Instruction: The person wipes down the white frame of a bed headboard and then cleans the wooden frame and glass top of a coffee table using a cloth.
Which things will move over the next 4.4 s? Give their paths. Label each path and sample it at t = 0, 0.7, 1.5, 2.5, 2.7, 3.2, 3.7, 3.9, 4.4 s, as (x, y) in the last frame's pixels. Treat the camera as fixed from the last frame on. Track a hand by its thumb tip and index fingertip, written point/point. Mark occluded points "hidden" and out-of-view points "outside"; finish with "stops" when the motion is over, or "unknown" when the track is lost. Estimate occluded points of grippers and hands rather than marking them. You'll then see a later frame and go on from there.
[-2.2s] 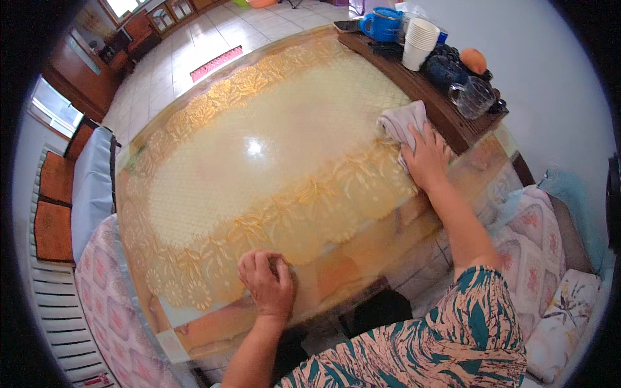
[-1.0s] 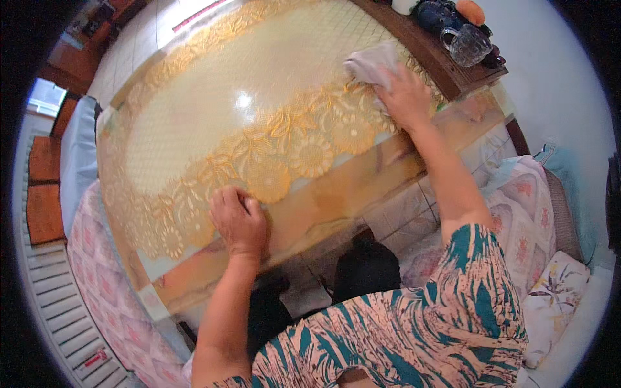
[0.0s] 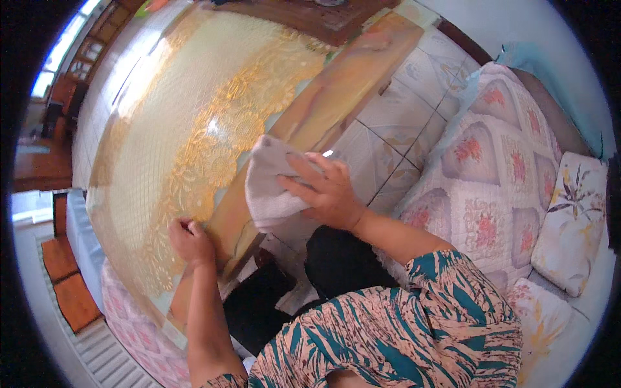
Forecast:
pale pinkish-grey cloth: (274, 182) (339, 145) hidden (417, 32) (409, 20) (413, 26) (423, 31) (416, 32) (413, 32)
left hand: (192, 225)/(189, 225) (183, 236)/(180, 235) (202, 244)/(194, 241) (386, 56)/(382, 37) (391, 55)/(384, 38) (397, 69)/(389, 51) (401, 79)/(400, 72) (397, 98)/(389, 85) (393, 56)/(373, 61)
right hand: (304, 197)/(288, 174) (335, 147)/(335, 139) (352, 146)/(342, 148) (417, 47)/(432, 35) (407, 41)/(416, 19) (417, 33)/(421, 24) (423, 34)/(427, 26) (425, 37)/(426, 34) (413, 30)/(414, 40)

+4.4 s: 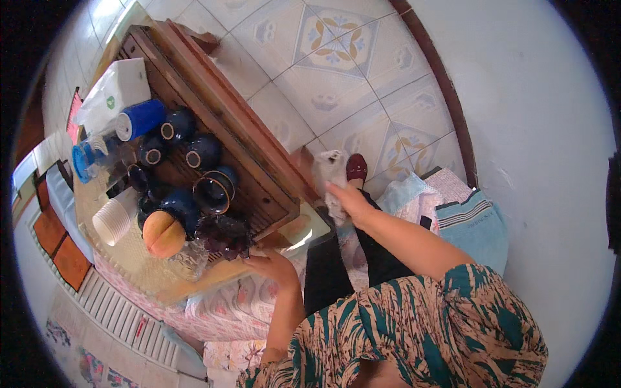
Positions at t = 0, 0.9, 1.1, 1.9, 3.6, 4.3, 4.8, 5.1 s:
pale pinkish-grey cloth: (332, 177) (240, 99) (312, 175) (323, 213) (288, 189) (262, 148) (292, 173) (218, 75)
left hand: (266, 243)/(248, 244) (283, 232)/(259, 245) (278, 231)/(263, 240) (272, 252)/(261, 257) (274, 299)/(266, 298) (285, 256)/(279, 256) (286, 234)/(281, 236) (287, 238)/(284, 240)
right hand: (326, 184)/(323, 191) (238, 122)/(241, 123) (306, 179)/(298, 175) (322, 222)/(324, 207) (299, 205)/(292, 188) (275, 164)/(267, 152) (298, 187)/(285, 176) (223, 94)/(214, 89)

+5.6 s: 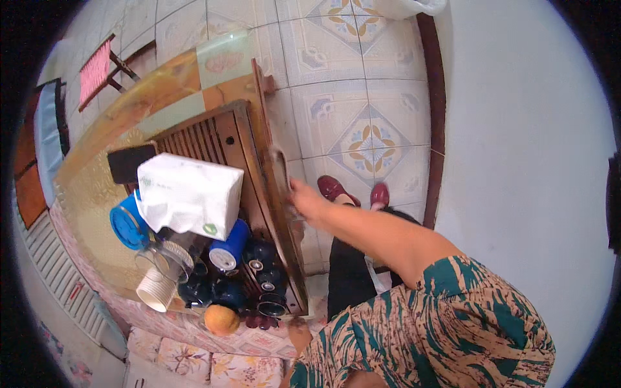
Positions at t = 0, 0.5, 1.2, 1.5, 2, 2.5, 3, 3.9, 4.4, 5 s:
pale pinkish-grey cloth: (280, 179) (280, 183) (270, 185) (259, 69) (291, 219) (274, 54) (222, 97) (256, 118) (281, 95) (133, 186)
left hand: (295, 321)/(294, 316) (289, 285)/(299, 278) (145, 99)/(134, 122) (149, 97)/(135, 119) (144, 96)/(139, 116) (152, 99)/(133, 120) (162, 111)/(137, 129) (160, 141)/(140, 157) (164, 136)/(140, 151) (214, 186)/(215, 193)
right hand: (282, 199)/(276, 185) (282, 214)/(276, 194) (276, 205)/(276, 194) (266, 87)/(264, 83) (292, 226)/(289, 221) (283, 72)/(281, 63) (254, 101)/(242, 104) (280, 124)/(272, 126) (305, 99)/(302, 95) (210, 160)/(181, 147)

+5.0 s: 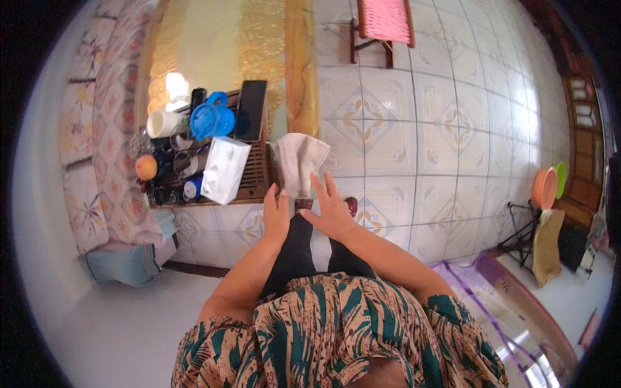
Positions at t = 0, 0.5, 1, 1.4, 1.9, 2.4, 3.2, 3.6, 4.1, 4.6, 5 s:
pale pinkish-grey cloth: (301, 162) (283, 168) (296, 160) (292, 157) (288, 142) (279, 79) (269, 35) stops
left hand: (290, 194)/(279, 182) (302, 194)/(291, 172) (309, 183)/(286, 165) (306, 182)/(285, 167) (310, 171)/(289, 163) (300, 104)/(278, 109) (355, 113)/(349, 124) (344, 102)/(341, 116) (347, 85)/(351, 97) (337, 103)/(340, 113) (340, 113)/(341, 122)
right hand: (310, 208)/(316, 180) (430, 256)/(431, 252) (480, 236)/(476, 230) (482, 171)/(477, 168) (462, 117)/(456, 118) (453, 59)/(449, 63) (408, 53)/(409, 54) (383, 18)/(381, 16) outside (351, 5)/(352, 9) (380, 26)/(378, 29)

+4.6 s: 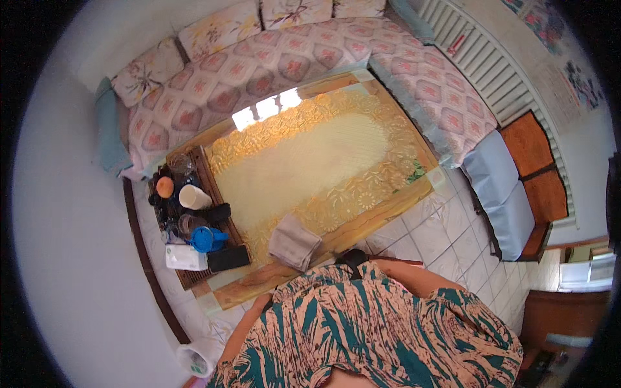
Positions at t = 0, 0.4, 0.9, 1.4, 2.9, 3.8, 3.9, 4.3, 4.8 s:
pale pinkish-grey cloth: (294, 242) (294, 242) (294, 242) (294, 242) (294, 242) (294, 242) (294, 242) (287, 208) (291, 209)
folding wooden stool with pink woven seat: (408, 264) (408, 264) (408, 264) hidden (356, 279) hidden hidden hidden hidden
left hand: (276, 300)/(272, 302) (271, 304)/(267, 305) (284, 309)/(280, 309) (300, 295)/(297, 296) (335, 311)/(335, 304) (317, 250)/(316, 240) (302, 229)/(294, 218) (295, 214)/(276, 205) (301, 221)/(284, 209)
right hand: (362, 275)/(360, 275) (359, 299)/(357, 296) (377, 285)/(377, 284) (399, 265)/(397, 267) (401, 241)/(408, 231) (396, 202)/(403, 191) (395, 205)/(396, 195) (326, 204)/(327, 199) (312, 198)/(312, 195)

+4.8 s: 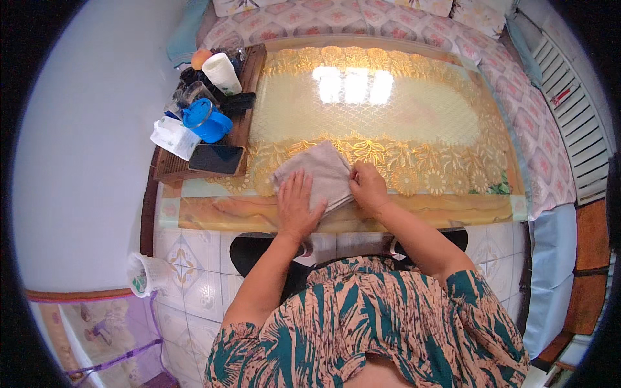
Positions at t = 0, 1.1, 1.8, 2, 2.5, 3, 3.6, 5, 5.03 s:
pale pinkish-grey cloth: (315, 177) (323, 181) (315, 182) (316, 183) (319, 179) (330, 180) (481, 191) (481, 185) (502, 192)
left hand: (322, 202)/(308, 174) (327, 203)/(315, 181) (326, 202)/(315, 179) (326, 203)/(316, 180) (327, 203)/(315, 180) (309, 199)/(296, 178) (311, 198)/(300, 182) (290, 195)/(282, 179) (295, 191)/(287, 175)
right hand: (351, 180)/(352, 176) (306, 278)/(291, 270) (338, 167)/(344, 159) (339, 170)/(345, 160) (344, 161)/(350, 156) (314, 190)/(323, 157) (474, 192)/(489, 182) (472, 201)/(482, 190) (478, 203)/(488, 194)

